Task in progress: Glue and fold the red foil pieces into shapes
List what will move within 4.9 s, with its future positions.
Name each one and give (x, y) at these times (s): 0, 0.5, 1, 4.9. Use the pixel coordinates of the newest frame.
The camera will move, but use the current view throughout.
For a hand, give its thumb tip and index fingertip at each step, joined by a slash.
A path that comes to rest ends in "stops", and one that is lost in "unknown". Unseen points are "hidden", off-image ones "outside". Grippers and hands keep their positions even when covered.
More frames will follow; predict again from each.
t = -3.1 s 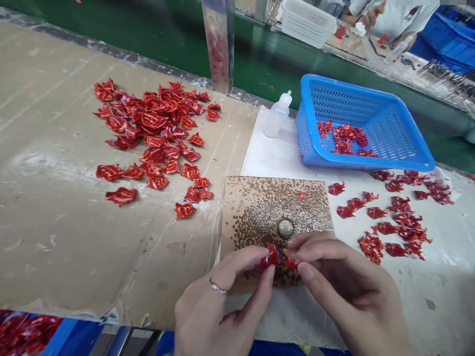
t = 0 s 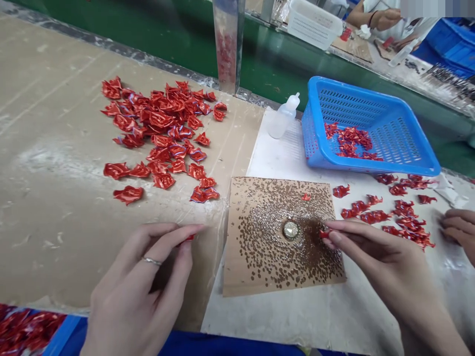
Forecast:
red foil piece with blue stripe: (189, 238) (196, 239) (230, 241) hidden
small red foil piece: (325, 234) (293, 230) (317, 251) hidden
left hand: (185, 242)/(200, 227) (191, 241)/(203, 230) (218, 250)/(229, 235) unknown
right hand: (331, 235)/(325, 229) (299, 231)/(300, 235) (319, 236)/(333, 245) (364, 258)/(362, 255)

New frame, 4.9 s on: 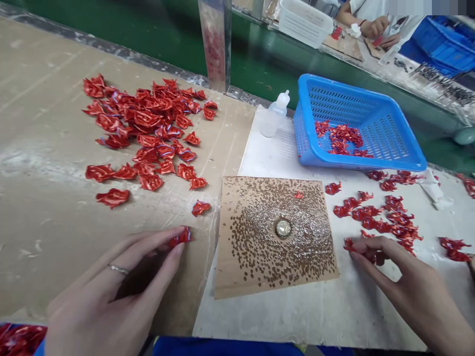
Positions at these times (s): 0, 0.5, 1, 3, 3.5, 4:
small red foil piece: (349, 244) (349, 244) (352, 239) (279, 296) (282, 275) (286, 229)
right hand: (355, 254)/(354, 251) (356, 250)/(350, 250) (350, 243)/(349, 242) (278, 300)/(269, 290) (284, 265)/(275, 264) (290, 225)/(299, 230)

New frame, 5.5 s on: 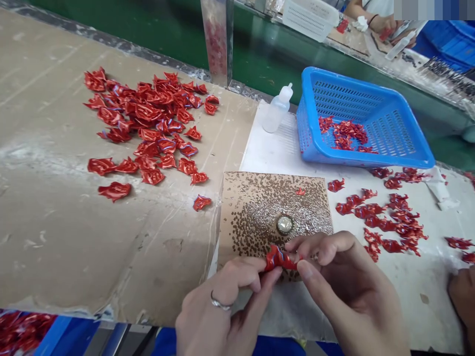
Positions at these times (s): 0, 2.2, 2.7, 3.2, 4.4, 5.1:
red foil piece with blue stripe: (275, 258) (296, 273) (335, 243) hidden hidden hidden
small red foil piece: (289, 262) (300, 266) (339, 239) hidden hidden hidden
red foil piece with blue stripe: (201, 203) (201, 203) (201, 203) (201, 203) (197, 228) (203, 231)
right hand: (297, 260)/(315, 270) (301, 277)/(315, 268) (339, 244)/(349, 237) (367, 236)/(360, 238) (352, 235)/(340, 234) (333, 235)/(332, 231)

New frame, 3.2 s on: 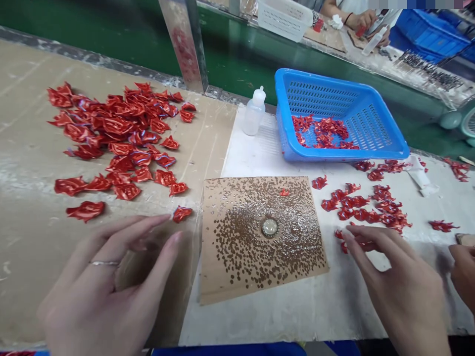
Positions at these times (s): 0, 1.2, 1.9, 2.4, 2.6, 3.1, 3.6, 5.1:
red foil piece with blue stripe: (182, 214) (178, 241) (183, 244) (193, 244) (191, 244) (184, 244) (260, 264) hidden
small red foil piece: hidden hidden (317, 234) (273, 229) (271, 228) (273, 235) (284, 263) hidden
left hand: (172, 233)/(156, 217) (178, 248)/(179, 233) (179, 250)/(193, 236) (183, 253)/(197, 232) (182, 255)/(198, 235) (179, 254)/(186, 240) (250, 270)/(250, 284) (190, 235)/(191, 221)
right hand: (350, 232)/(346, 233) (335, 232)/(328, 232) (316, 235)/(317, 231) (278, 230)/(268, 228) (278, 228)/(266, 228) (275, 233)/(270, 229) (284, 257)/(285, 248) (353, 216)/(358, 220)

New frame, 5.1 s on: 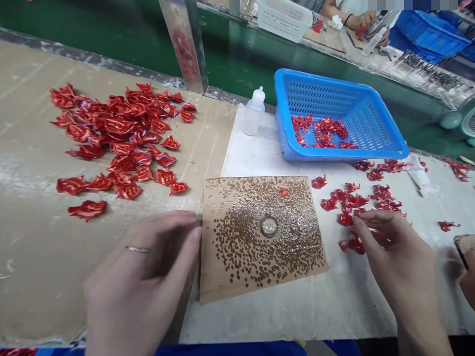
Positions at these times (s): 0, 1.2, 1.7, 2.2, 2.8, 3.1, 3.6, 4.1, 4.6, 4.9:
red foil piece with blue stripe: (178, 188) (194, 235) (184, 244) (174, 253) (201, 254) (253, 262) (250, 262) (245, 261) (263, 264) (263, 265)
small red foil piece: hidden (347, 251) (313, 233) (276, 228) (283, 233) (290, 252) (280, 234) (276, 229) (278, 265) (275, 263)
left hand: (190, 234)/(192, 221) (181, 243)/(194, 232) unknown
right hand: (353, 216)/(357, 219) (343, 257)/(336, 245) (311, 233)/(301, 223) (280, 229)/(271, 228) (280, 230)/(279, 225) (285, 245)/(283, 242) (288, 232)/(299, 237) (282, 227)/(293, 234) (282, 257)/(301, 262) (280, 255)/(298, 264)

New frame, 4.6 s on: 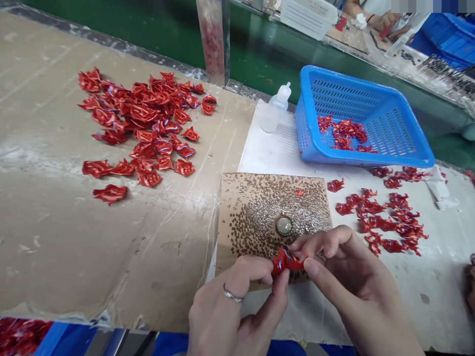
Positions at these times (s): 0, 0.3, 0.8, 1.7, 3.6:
red foil piece with blue stripe: (281, 261) (281, 261) (281, 262) (400, 246) hidden
small red foil piece: (296, 263) (293, 261) (290, 260) (414, 245) hidden
bunch of assembled red foil shapes: (386, 217) (386, 217) (386, 217) (386, 217) (386, 184)
left hand: (270, 268)/(271, 288) (275, 267)/(275, 285) (276, 271)/(276, 299) (201, 213)/(197, 192) unknown
right hand: (302, 255)/(322, 263) (301, 253)/(320, 264) (294, 259)/(309, 272) (415, 253)/(426, 263) (451, 242)/(441, 235)

